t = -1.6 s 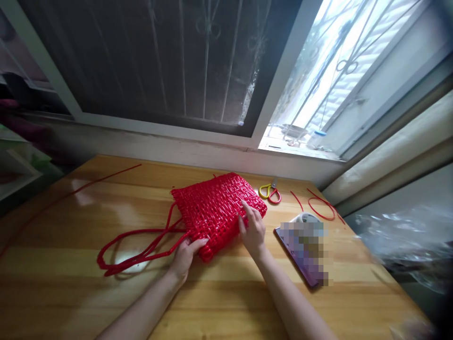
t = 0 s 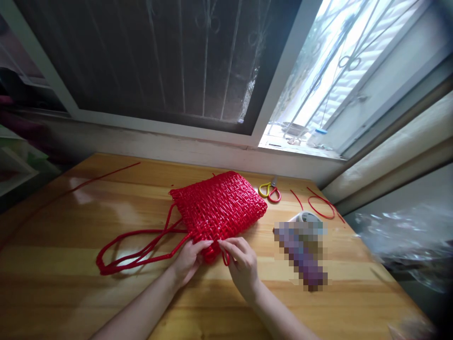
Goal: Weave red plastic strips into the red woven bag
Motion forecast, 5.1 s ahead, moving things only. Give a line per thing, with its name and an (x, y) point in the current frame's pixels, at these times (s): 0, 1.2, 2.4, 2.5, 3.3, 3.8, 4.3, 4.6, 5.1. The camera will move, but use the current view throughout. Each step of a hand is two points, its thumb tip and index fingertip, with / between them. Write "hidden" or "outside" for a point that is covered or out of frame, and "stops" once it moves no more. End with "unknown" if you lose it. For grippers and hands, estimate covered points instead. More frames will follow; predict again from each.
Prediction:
red plastic weaving strip: (224, 255) (214, 257) (225, 249) (225, 248) (225, 237) (238, 219) (247, 214) (250, 216) (246, 216)
left hand: (214, 241)/(215, 239) (213, 245)/(211, 243) (215, 243)/(216, 236) (215, 243)/(216, 236) (215, 243)/(215, 233) (214, 244)/(215, 236) (208, 244)/(211, 234) (186, 291)/(191, 286) (237, 222)/(242, 217)
right hand: (229, 249)/(217, 243) (218, 250)/(210, 246) (228, 234)/(229, 237) (229, 234)/(230, 238) (235, 221)/(238, 226) (245, 207)/(247, 213) (254, 207)/(254, 210) (258, 210)/(261, 212) (254, 218)/(251, 210)

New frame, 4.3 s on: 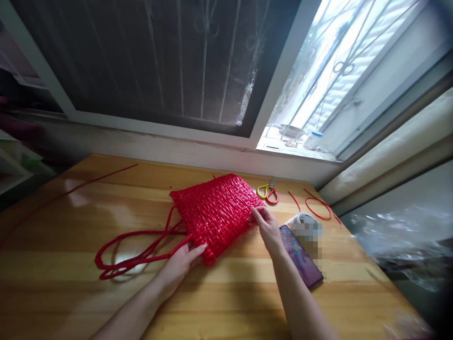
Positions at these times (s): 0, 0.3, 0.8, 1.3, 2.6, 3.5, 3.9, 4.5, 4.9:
red plastic weaving strip: (246, 216) (248, 218) (244, 218) (229, 226) (210, 237) (208, 237) stops
left hand: (207, 247)/(210, 236) (185, 295)/(190, 290) (236, 224)/(241, 220) (220, 215)/(221, 214) (203, 242)/(203, 239) (211, 219)/(211, 222) (205, 232)/(205, 235) (200, 237)/(198, 242) (200, 237)/(198, 240)
right hand: (252, 209)/(252, 212) (256, 212)/(259, 214) (253, 220)/(250, 212) (240, 231)/(233, 226) (222, 240)/(215, 235) (211, 252)/(205, 241) (211, 250)/(206, 241) (217, 245)/(211, 239) (216, 244)/(209, 239)

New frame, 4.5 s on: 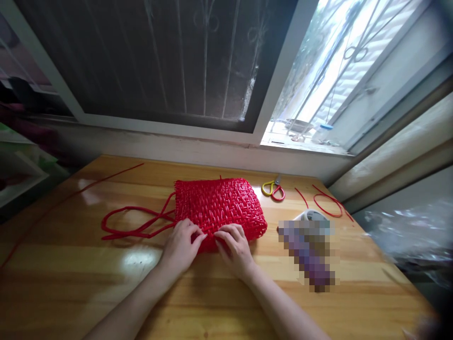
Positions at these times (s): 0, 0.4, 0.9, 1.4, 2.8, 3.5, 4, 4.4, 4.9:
red plastic weaving strip: (210, 235) (210, 235) (209, 235) (210, 234) (241, 221) (237, 224) (245, 219) (238, 209) (245, 246)
left hand: (204, 233)/(202, 239) (203, 233)/(201, 236) (200, 234)/(199, 237) (202, 234)/(200, 237) (184, 247)/(178, 255) (215, 239)/(219, 232) (222, 242)/(227, 235) (222, 245)/(226, 239) (222, 247)/(224, 242)
right hand: (220, 241)/(214, 235) (220, 240)/(213, 235) (220, 240)/(213, 236) (220, 238)/(214, 234) (249, 219)/(247, 223) (244, 225)/(236, 213) (248, 216)/(250, 222) (240, 202)/(241, 207) (249, 241)/(240, 236)

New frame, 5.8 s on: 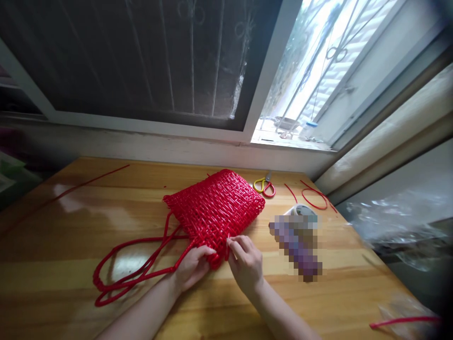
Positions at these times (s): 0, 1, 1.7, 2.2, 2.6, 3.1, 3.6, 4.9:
red woven bag: (214, 210) (216, 210) (216, 211) (216, 211) (215, 212) (214, 212) (215, 211) (217, 219)
red plastic weaving strip: (227, 249) (223, 253) (234, 245) (235, 239) (244, 218) (250, 210) (243, 214) (240, 223)
left hand: (215, 252)/(215, 252) (205, 259)/(219, 241) (210, 263)/(213, 249) (215, 260)/(221, 240) (216, 259)/(220, 247) (216, 257)/(219, 244) (218, 250)/(219, 237) (200, 244)/(205, 240)
right hand: (231, 245)/(224, 246) (231, 247)/(222, 241) (236, 240)/(231, 232) (235, 225)/(238, 228) (250, 212)/(251, 215) (253, 203)/(257, 203) (240, 212)/(252, 194) (248, 220)/(238, 213)

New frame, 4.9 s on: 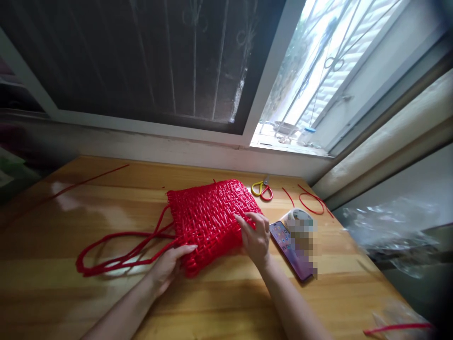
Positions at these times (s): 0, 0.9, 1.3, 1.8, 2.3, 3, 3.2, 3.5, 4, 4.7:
red plastic weaving strip: (236, 226) (222, 238) (224, 234) (220, 237) (211, 245) (210, 248) (211, 248) (212, 248) stops
left hand: (197, 246)/(201, 242) (220, 237)/(217, 243) (207, 244)/(203, 238) (204, 243)/(202, 240) (200, 243)/(198, 242) (200, 243)/(200, 244) (201, 244)/(201, 246) (203, 246)/(208, 248) (208, 247)/(204, 255) (215, 244)/(208, 251)
right hand: (245, 223)/(235, 215) (228, 243)/(224, 236) (238, 238)/(234, 230) (235, 239)/(229, 233) (229, 256)/(217, 248) stops

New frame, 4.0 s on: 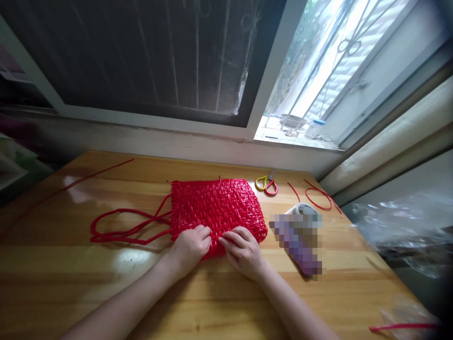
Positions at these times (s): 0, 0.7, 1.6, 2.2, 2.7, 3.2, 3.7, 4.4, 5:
red plastic weaving strip: (215, 240) (217, 240) (220, 237) (221, 237) (220, 237) (224, 235) (228, 231) (241, 225) (243, 229)
left hand: (210, 239)/(206, 247) (216, 236)/(210, 243) (215, 241)/(216, 245) (215, 235)/(214, 238) (213, 235)/(212, 239) (218, 236)/(217, 239) (218, 239)/(220, 221) (215, 235)/(221, 220) (243, 229)/(238, 226)
right hand: (228, 248)/(217, 241) (228, 247)/(218, 239) (231, 244)/(221, 238) (233, 245)/(221, 239) (232, 244)/(221, 238) (231, 237)/(225, 228) (237, 229)/(232, 232) (252, 221)/(257, 221) (247, 226)/(253, 229)

